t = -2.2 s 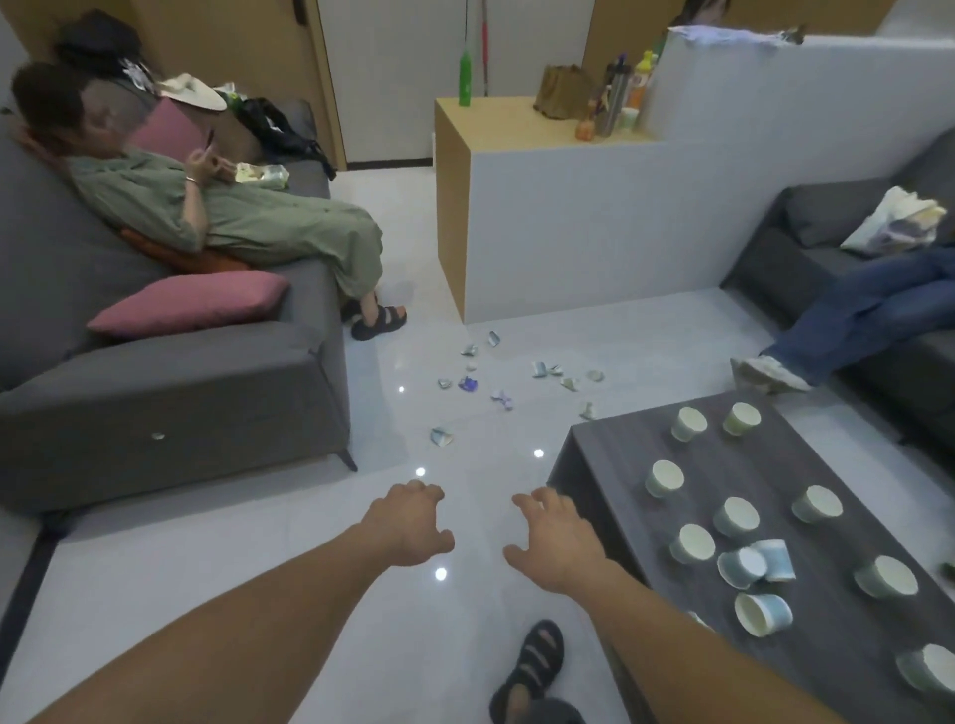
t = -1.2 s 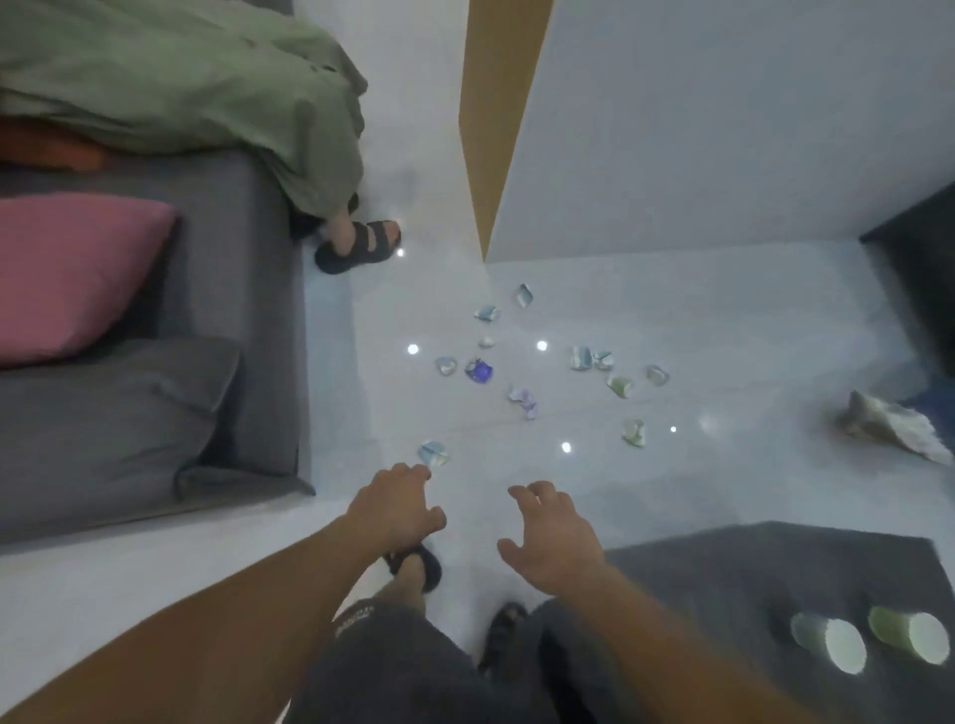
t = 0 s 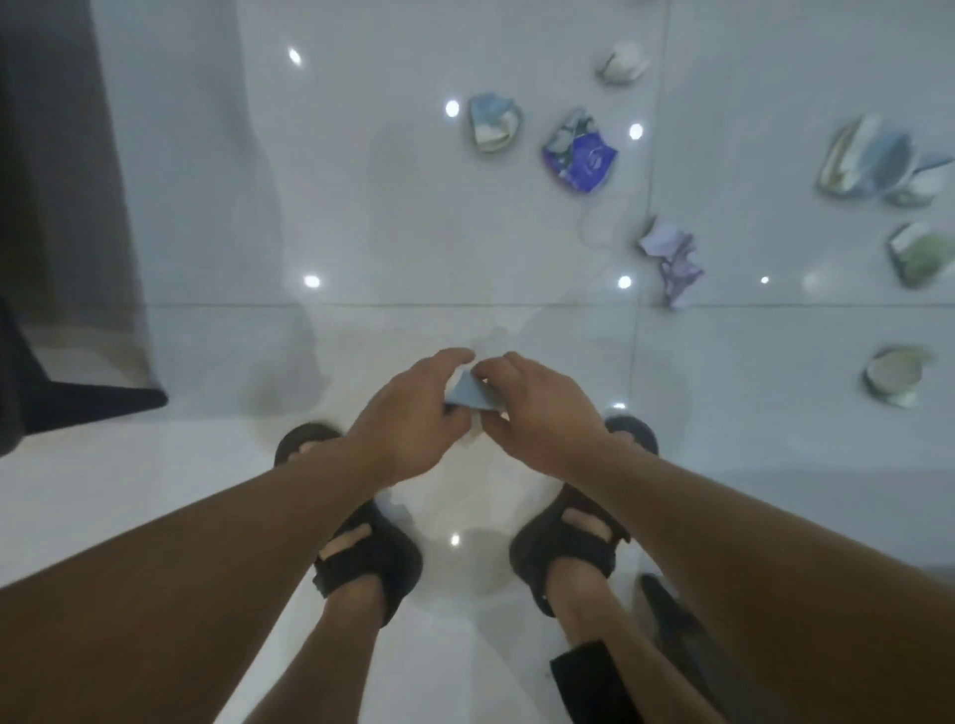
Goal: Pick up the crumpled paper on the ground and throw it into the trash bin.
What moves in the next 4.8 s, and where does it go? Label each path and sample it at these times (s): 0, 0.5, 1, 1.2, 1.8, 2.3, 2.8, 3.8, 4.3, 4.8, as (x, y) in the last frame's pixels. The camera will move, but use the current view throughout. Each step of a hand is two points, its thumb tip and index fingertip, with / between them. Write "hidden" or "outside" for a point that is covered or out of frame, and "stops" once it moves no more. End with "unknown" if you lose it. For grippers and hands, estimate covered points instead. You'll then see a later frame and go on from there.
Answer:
flattened blue and white paper cup: (470, 391) (523, 352) (456, 351) (236, 404) hidden hidden hidden hidden hidden outside
crumpled lilac paper: (671, 258) (662, 249) (586, 357) (567, 429) hidden hidden hidden hidden hidden outside
left hand: (471, 402)/(468, 342) (517, 366)/(515, 322) (452, 374)/(439, 310) (221, 473)/(199, 313) unknown
right hand: (476, 411)/(476, 376) (666, 313)/(651, 240) (587, 369)/(569, 335) (568, 452)/(529, 368) unknown

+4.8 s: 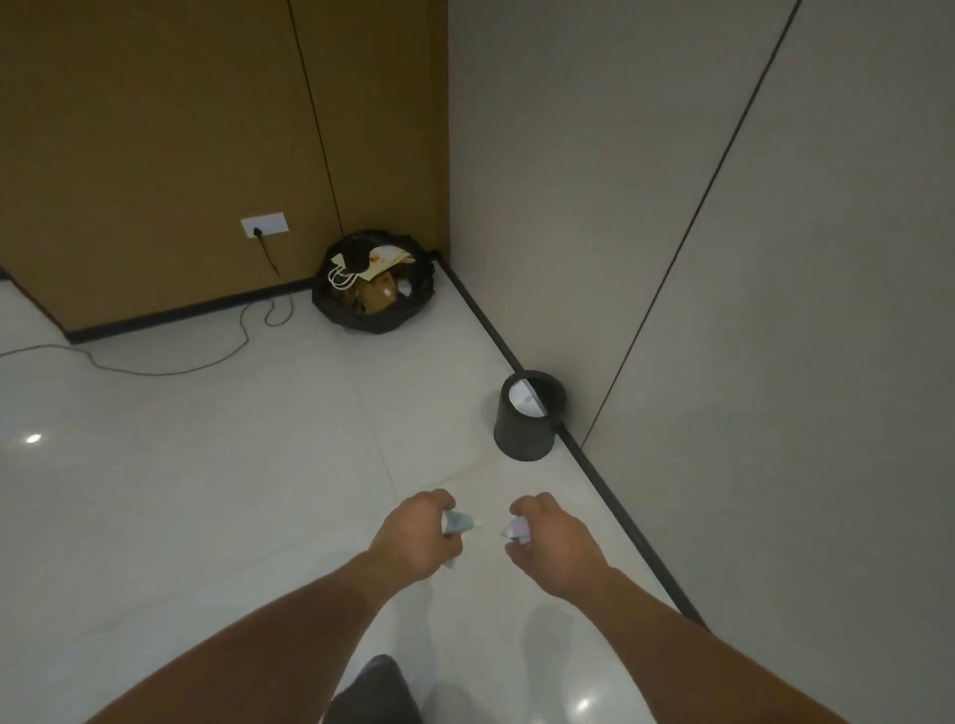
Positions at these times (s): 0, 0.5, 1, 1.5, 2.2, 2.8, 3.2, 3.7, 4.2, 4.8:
flattened blue and white paper cup: (457, 522) (454, 359) (516, 344) (528, 383) hidden hidden hidden hidden hidden hidden
crumpled lilac paper: (518, 530) (496, 388) (537, 371) (539, 394) hidden hidden hidden hidden hidden hidden
left hand: (457, 536)/(450, 502) (452, 364)/(453, 350) (517, 346)/(517, 340) (525, 389)/(526, 382) (517, 329)/(530, 322) (566, 416)/(607, 415) (599, 610)/(659, 631) outside unknown
right hand: (508, 539)/(510, 507) (484, 389)/(496, 378) (531, 367)/(538, 366) (530, 394)/(543, 387) (523, 343)/(553, 351) (549, 447)/(595, 477) (557, 661)/outside outside unknown

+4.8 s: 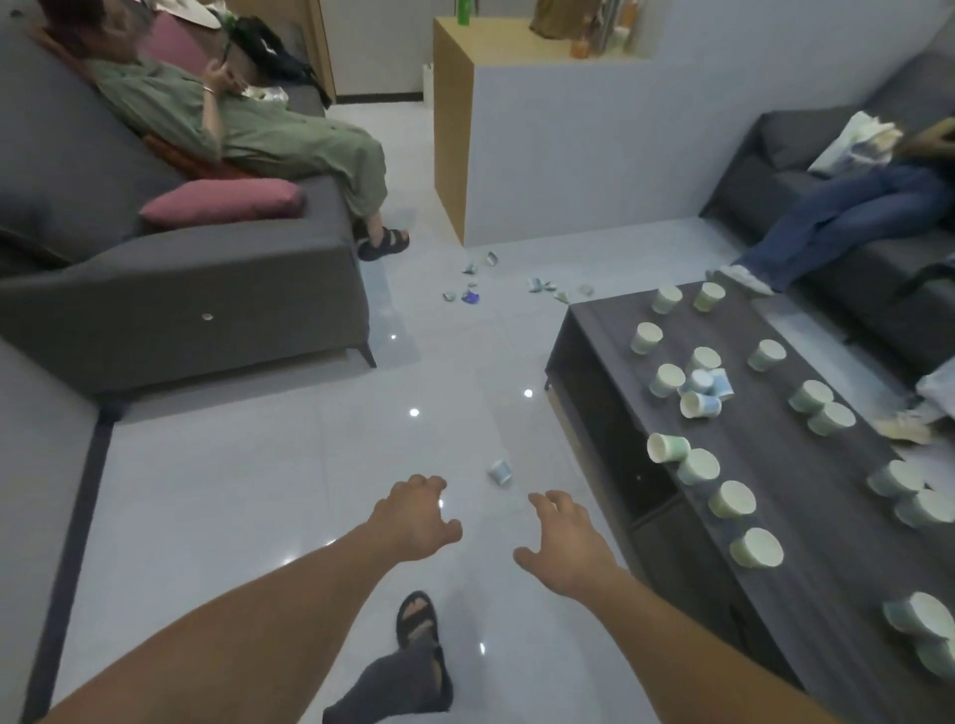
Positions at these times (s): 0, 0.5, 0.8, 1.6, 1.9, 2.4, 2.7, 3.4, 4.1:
blue and white paper cup: (500, 473) (500, 473) (500, 473) (494, 467) (495, 387) (476, 313) (475, 286) (452, 296) (433, 273)
crumpled dark blue wrapper: (470, 297) (470, 297) (470, 297) (470, 297) (470, 297) (470, 297) (470, 297) (470, 297) (462, 262)
left hand: (461, 520)/(440, 477) (507, 409)/(490, 394) (525, 401)/(511, 395) (494, 435)/(480, 431) (505, 368)/(497, 363) (489, 298)/(476, 292) (487, 270)/(474, 265) (459, 283)/(446, 278) (441, 258)/(423, 257)
right hand: (514, 545)/(534, 490) (545, 440)/(562, 421) (544, 433)/(557, 420) (492, 460)/(504, 454) (488, 381)/(497, 374) (497, 311)/(510, 300) (507, 285)/(516, 277) (474, 289)/(469, 279) (466, 261)/(461, 262)

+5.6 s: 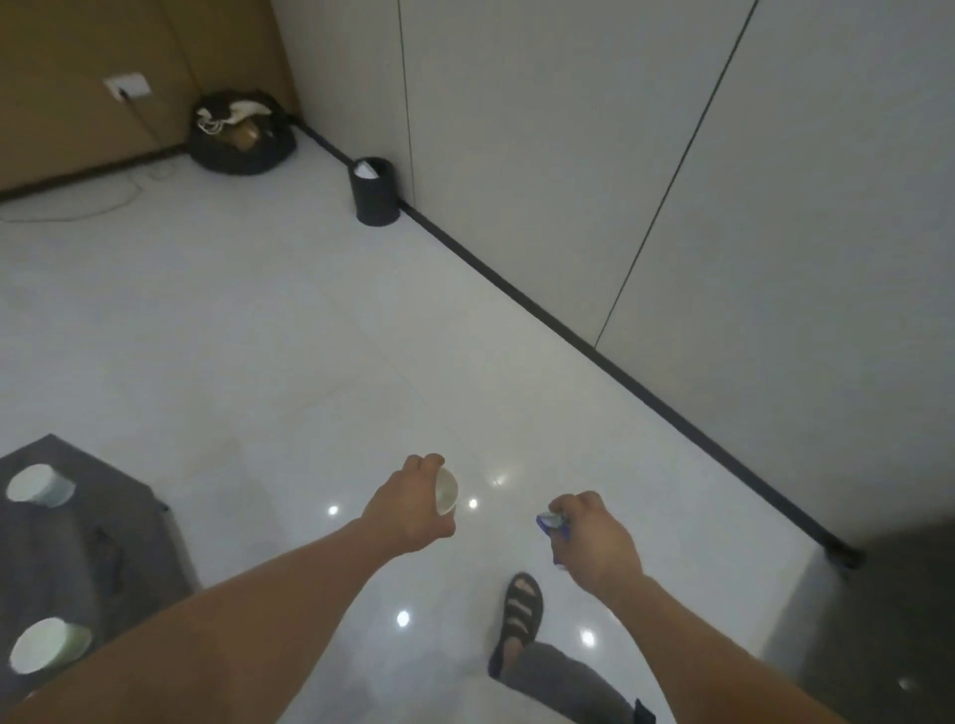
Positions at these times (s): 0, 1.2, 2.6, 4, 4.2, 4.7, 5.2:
blue and white paper cup: (445, 490) (319, 181) (313, 54) (359, 156) hidden hidden hidden
crumpled dark blue wrapper: (551, 522) (382, 197) (341, 69) (369, 146) (369, 146) hidden hidden
left hand: (458, 514)/(440, 457) (328, 186)/(309, 170) (316, 57)/(312, 48) (356, 158)/(361, 155) (355, 129)/(360, 124) (341, 67)/(358, 65) (344, 44)/(369, 43)
right hand: (557, 528)/(553, 508) (384, 195)/(382, 195) (340, 69)/(341, 69) (371, 161)/(380, 160) (368, 139)/(379, 139) (353, 71)/(370, 70) (335, 63)/(354, 66)

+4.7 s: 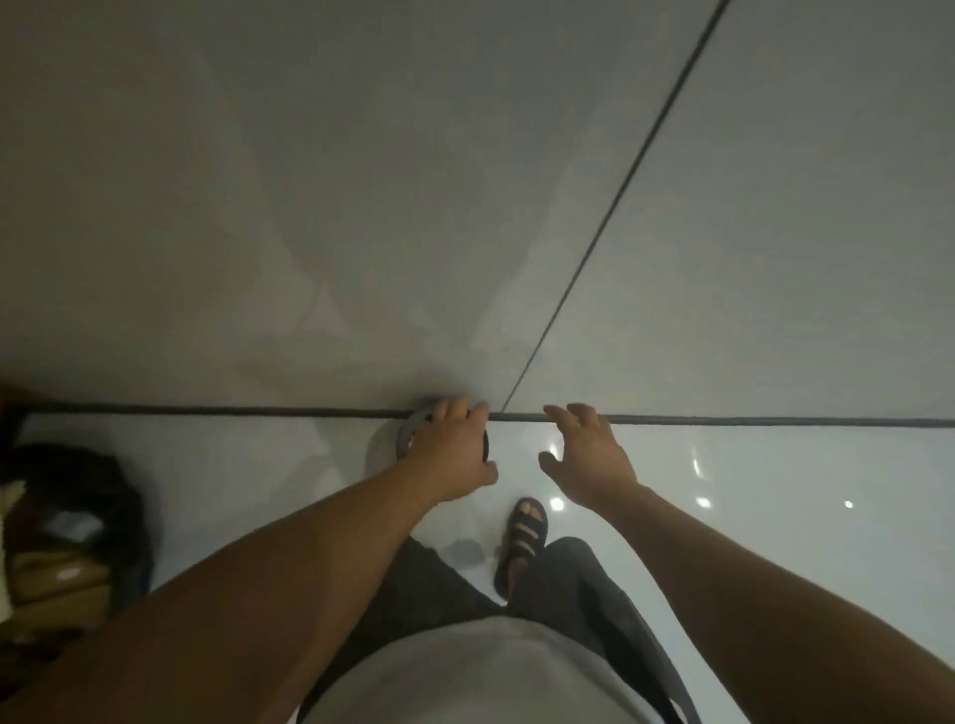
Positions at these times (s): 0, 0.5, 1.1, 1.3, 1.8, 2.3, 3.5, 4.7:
left hand: (497, 466)/(484, 402) (776, 552)/(793, 467) outside outside outside outside outside outside
right hand: (541, 452)/(548, 403) (793, 619)/(847, 578) outside outside outside outside outside outside

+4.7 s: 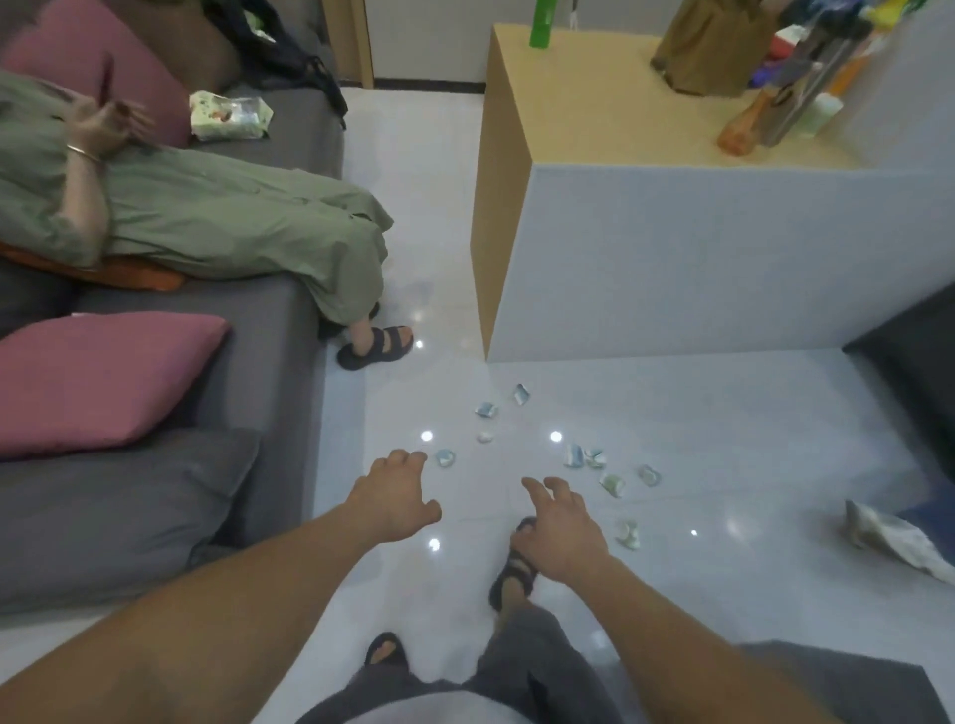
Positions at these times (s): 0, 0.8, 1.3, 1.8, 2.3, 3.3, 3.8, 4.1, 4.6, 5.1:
balled-up blue and white paper cup: (445, 458) (445, 458) (449, 466) (456, 465) (427, 483) outside outside hidden hidden hidden
small white paper ball: (483, 436) (483, 436) (483, 436) (477, 450) (471, 464) (302, 569) outside outside hidden hidden
left hand: (438, 501)/(420, 453) (453, 472)/(434, 462) (441, 478)/(425, 473) (458, 464)/(454, 466) (428, 483)/(424, 482) outside outside unknown
right hand: (514, 528)/(525, 474) (464, 470)/(460, 444) (450, 474)/(447, 458) (474, 469)/(469, 435) (471, 466)/(464, 460) (304, 571)/(280, 582) outside unknown

